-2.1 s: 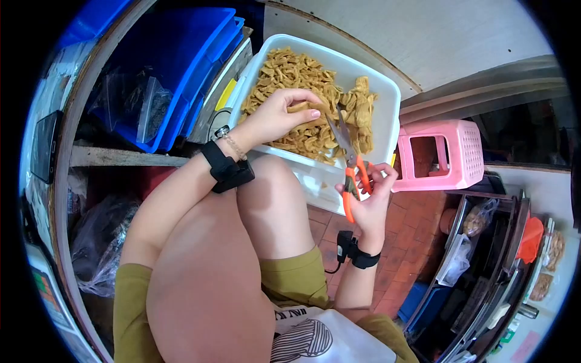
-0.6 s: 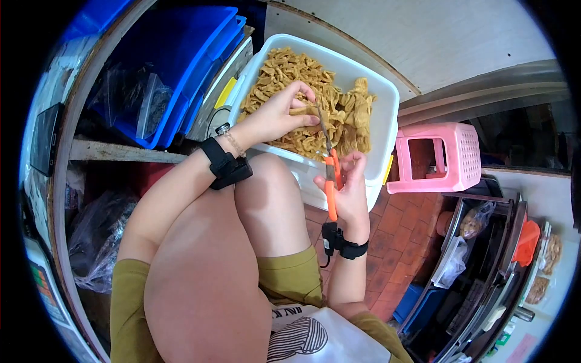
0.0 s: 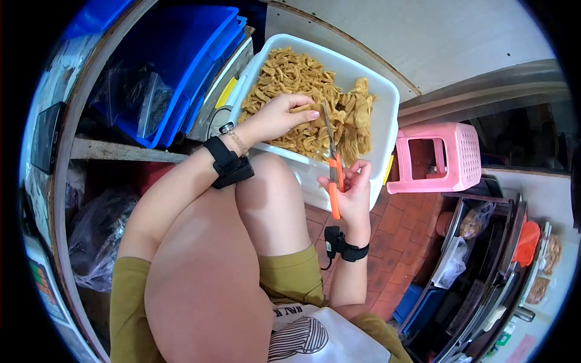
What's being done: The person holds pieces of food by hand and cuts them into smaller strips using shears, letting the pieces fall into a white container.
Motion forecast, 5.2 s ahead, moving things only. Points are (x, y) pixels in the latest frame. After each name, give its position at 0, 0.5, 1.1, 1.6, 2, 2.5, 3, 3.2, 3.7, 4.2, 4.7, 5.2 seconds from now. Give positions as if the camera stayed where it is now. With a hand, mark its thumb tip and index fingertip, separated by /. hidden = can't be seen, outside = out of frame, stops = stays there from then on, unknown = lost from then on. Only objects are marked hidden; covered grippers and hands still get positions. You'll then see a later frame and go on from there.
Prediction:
orange-handled shears: (334, 158) (339, 153) (334, 166) (332, 159) (332, 155) (335, 163) (341, 166) (340, 171) (332, 163) (332, 157) (334, 159) (336, 163)
right hand: (320, 176)/(351, 168) (325, 170)/(351, 164) (320, 185)/(347, 173) (318, 179)/(344, 168) (317, 169)/(340, 156) (321, 180)/(354, 170) (329, 183)/(360, 173) (326, 190)/(356, 176) (319, 183)/(348, 169) (318, 177)/(343, 157) (321, 179)/(351, 158) (325, 187)/(357, 172)

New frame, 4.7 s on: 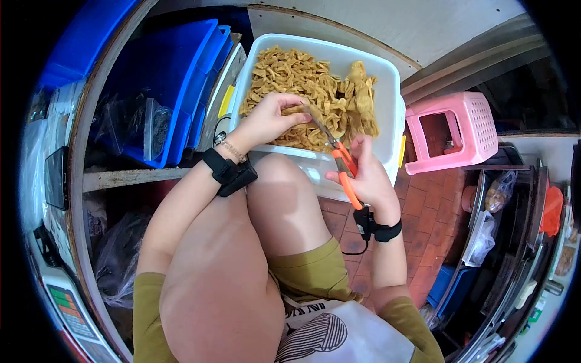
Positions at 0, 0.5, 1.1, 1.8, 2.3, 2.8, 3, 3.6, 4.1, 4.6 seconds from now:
orange-handled shears: (337, 149) (340, 153) (336, 148) (334, 155) (330, 149) (339, 151) (338, 150) (344, 151) (349, 151) (349, 160)
flat tan piece of food: (297, 110) (297, 107) (299, 108) (299, 104) (297, 106) (298, 108) (300, 115) (304, 110) (307, 120) (303, 120)
left hand: (308, 117)/(311, 110) (309, 115)/(309, 109) (312, 117)/(305, 120) (312, 109)/(311, 111) (310, 111)/(311, 109) (312, 112)/(309, 114) (313, 121)/(308, 122) (307, 113)/(307, 118) (309, 126)/(305, 113) (308, 122)/(301, 110)
right hand: (326, 172)/(355, 145) (333, 178)/(363, 158) (324, 169)/(357, 152) (323, 175)/(354, 158) (318, 166)/(347, 148) (330, 172)/(361, 156) (327, 172)/(359, 150) (331, 165)/(361, 157) (347, 150)/(355, 150) (352, 147)/(354, 166)

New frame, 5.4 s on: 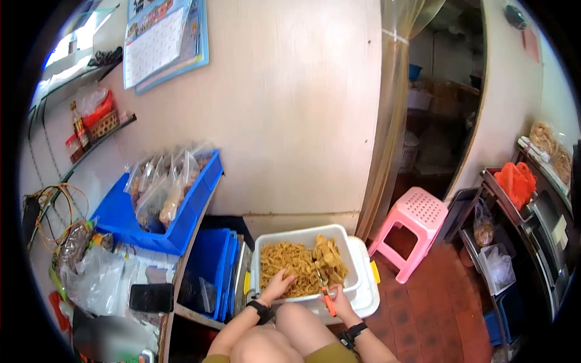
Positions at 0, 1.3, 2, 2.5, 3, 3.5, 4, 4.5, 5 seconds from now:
orange-handled shears: (324, 292) (308, 288) (313, 289) (313, 289) (319, 290) (311, 291) (307, 289) stops
right hand: (319, 295)/(332, 288) (303, 296)/(317, 283) (311, 300)/(326, 288) (311, 300)/(324, 286) (316, 300)/(331, 288) (308, 301)/(321, 290) (303, 298)/(319, 289) stops

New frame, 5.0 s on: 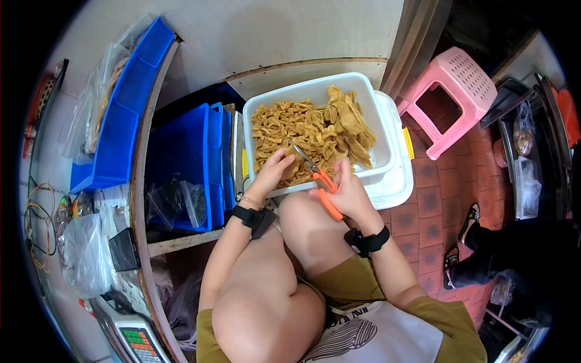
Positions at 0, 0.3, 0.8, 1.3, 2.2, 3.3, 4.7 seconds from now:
orange-handled shears: (318, 174) (325, 167) (326, 181) (319, 176) (317, 169) (330, 180) (323, 180)
right hand: (312, 192)/(338, 172) (321, 185)/(346, 168) (322, 201)/(346, 176) (312, 194)/(337, 175) (313, 187)/(338, 168) (325, 198)/(348, 178) (318, 198)/(340, 175)

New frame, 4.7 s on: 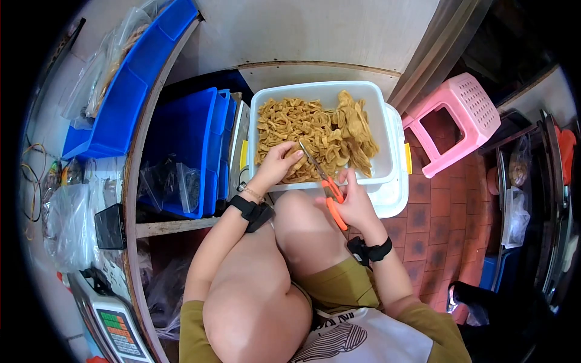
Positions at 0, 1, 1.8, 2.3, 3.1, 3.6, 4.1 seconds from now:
left hand: (303, 149)/(304, 148) (303, 151)/(301, 151) (306, 158)/(301, 147) (305, 161)/(299, 149) (312, 162)/(309, 157) (300, 149)/(295, 143) (302, 146)/(305, 145)
right hand: (319, 199)/(343, 179) (320, 192)/(349, 174) (320, 198)/(349, 171) (312, 197)/(342, 170) (314, 192)/(344, 168) (322, 193)/(354, 171) (326, 202)/(355, 180)

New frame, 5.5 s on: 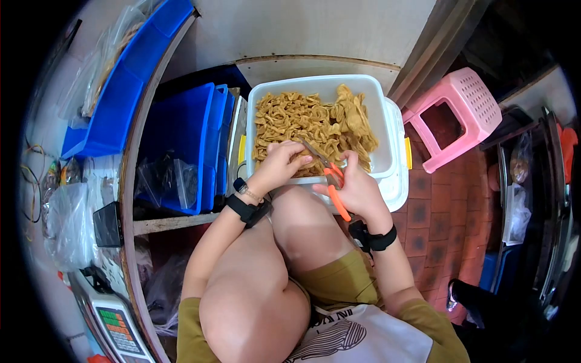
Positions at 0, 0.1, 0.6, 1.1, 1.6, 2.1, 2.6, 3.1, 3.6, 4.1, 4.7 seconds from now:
orange-handled shears: (329, 169) (325, 168) (338, 175) (328, 177) (328, 181) (324, 168) (324, 174) (327, 171) (333, 183) (330, 178) (327, 182)
flat tan piece of food: (300, 155) (299, 153) (297, 142) (303, 150) (297, 146) (298, 150) (299, 155) (300, 152) (301, 148) stops
left hand: (311, 159)/(305, 155) (308, 155)/(304, 151) (298, 141)/(298, 138) (307, 148)/(311, 148) (300, 142)/(303, 143) (306, 150)/(305, 145) (309, 153)/(310, 149) (305, 149)/(303, 147) (301, 144)/(295, 135) (302, 145)/(306, 142) (306, 146)/(308, 144)
right hand: (317, 187)/(345, 159) (315, 185)/(344, 158) (328, 191)/(358, 171) (315, 196)/(344, 170) (316, 198)/(344, 178) (312, 184)/(342, 162) (309, 189)/(341, 169) (314, 188)/(347, 173) (323, 202)/(351, 181) (318, 198)/(347, 176) (314, 198)/(342, 180)

